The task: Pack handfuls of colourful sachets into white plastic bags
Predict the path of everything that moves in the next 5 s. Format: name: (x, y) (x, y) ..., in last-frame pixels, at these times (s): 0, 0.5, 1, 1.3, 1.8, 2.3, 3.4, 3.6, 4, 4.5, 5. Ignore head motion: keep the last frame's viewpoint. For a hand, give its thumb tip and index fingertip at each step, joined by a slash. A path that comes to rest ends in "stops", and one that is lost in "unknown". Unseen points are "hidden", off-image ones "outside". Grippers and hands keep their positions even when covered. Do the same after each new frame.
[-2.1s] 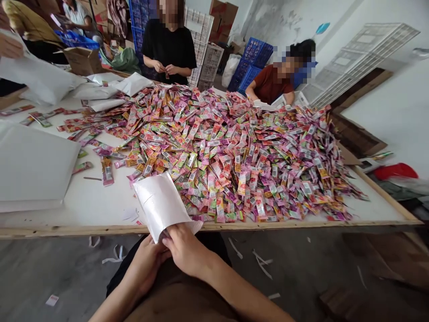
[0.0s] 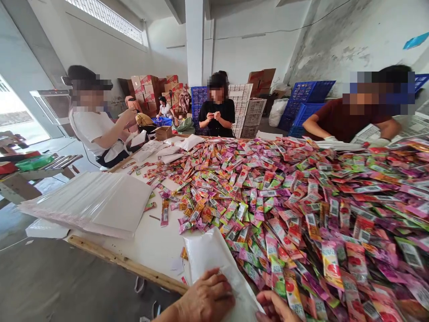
white padded mailer bag: (218, 273) (218, 293) (219, 282) (219, 291) (215, 297) (207, 279) (202, 277) (167, 215) (142, 155) (153, 170) (153, 170)
left hand: (233, 308)/(232, 305) outside/(226, 317) outside/(223, 317) outside/(225, 318) outside outside unknown

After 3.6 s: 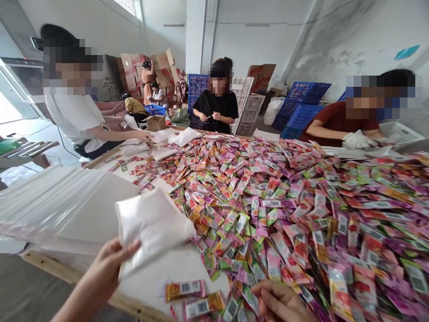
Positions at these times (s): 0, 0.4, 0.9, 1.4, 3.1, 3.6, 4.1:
white padded mailer bag: (153, 228) (125, 149) (139, 167) stops
handful of colourful sachets: hidden hidden hidden hidden (228, 243) (184, 235) hidden
left hand: (144, 242)/(140, 248) (135, 150)/(134, 151) (189, 193)/(184, 181) (193, 238)/(197, 231) (230, 245)/(228, 244) (195, 250)/(189, 232) unknown

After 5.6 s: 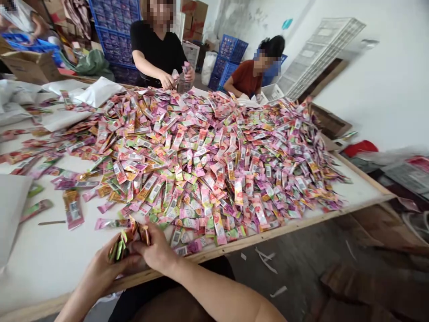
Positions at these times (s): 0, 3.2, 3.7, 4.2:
handful of colourful sachets: (127, 241) hidden hidden (152, 231)
right hand: (130, 244)/(132, 236) (147, 170)/(147, 161) (214, 141)/(217, 140) (181, 212)/(184, 212)

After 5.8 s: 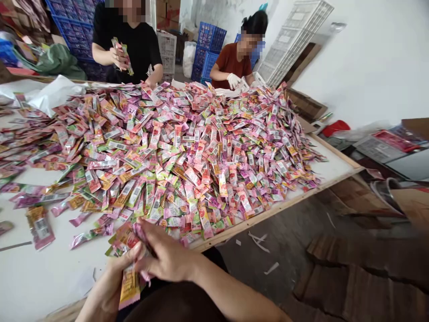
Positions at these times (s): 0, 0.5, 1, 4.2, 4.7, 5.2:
handful of colourful sachets: (129, 259) (123, 247) (115, 249) hidden hidden (142, 262)
left hand: (146, 246)/(147, 246) (137, 241)/(128, 238) unknown
right hand: (131, 278)/(137, 217) (188, 205)/(187, 209) (148, 248)/(145, 235) (248, 193)/(251, 194) (228, 176)/(231, 176) (147, 226)/(142, 209)

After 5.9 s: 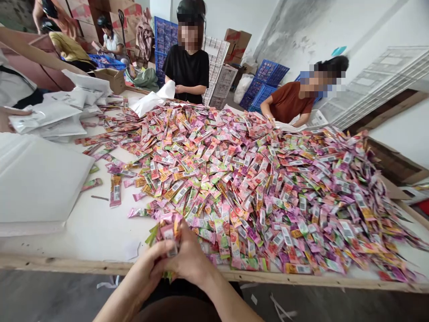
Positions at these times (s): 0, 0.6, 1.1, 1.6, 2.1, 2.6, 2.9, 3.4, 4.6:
handful of colourful sachets: (166, 237) (201, 243) (236, 242) (196, 240) (187, 247) (191, 245) (194, 244) (196, 246) hidden
white padded mailer bag: (44, 174) outside (42, 198) (158, 235) (164, 232) (171, 234) (175, 228) (175, 229) (179, 224)
left hand: (172, 239)/(177, 231) (8, 201)/(36, 200) (56, 204)/(71, 203) (184, 224)/(180, 229) (181, 231)/(185, 229) (183, 227)/(182, 232) (184, 226)/(183, 229) (181, 232)/(174, 239) (185, 240)/(186, 243)
right hand: (152, 270)/(164, 226) (188, 252)/(189, 237) (225, 243)/(226, 231) (194, 253)/(191, 225) (193, 255)/(190, 233) unknown

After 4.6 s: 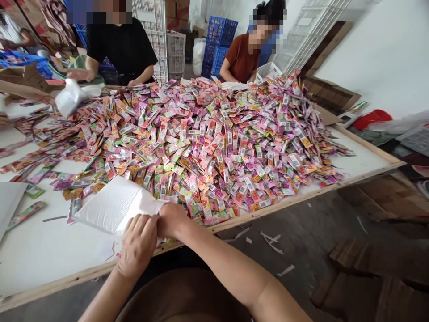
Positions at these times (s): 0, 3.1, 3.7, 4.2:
white padded mailer bag: (121, 210) (160, 225) (167, 222) (163, 229)
left hand: (153, 222)/(156, 224) (160, 258)/(164, 244) (173, 282)/(181, 243) (149, 289)/(161, 253)

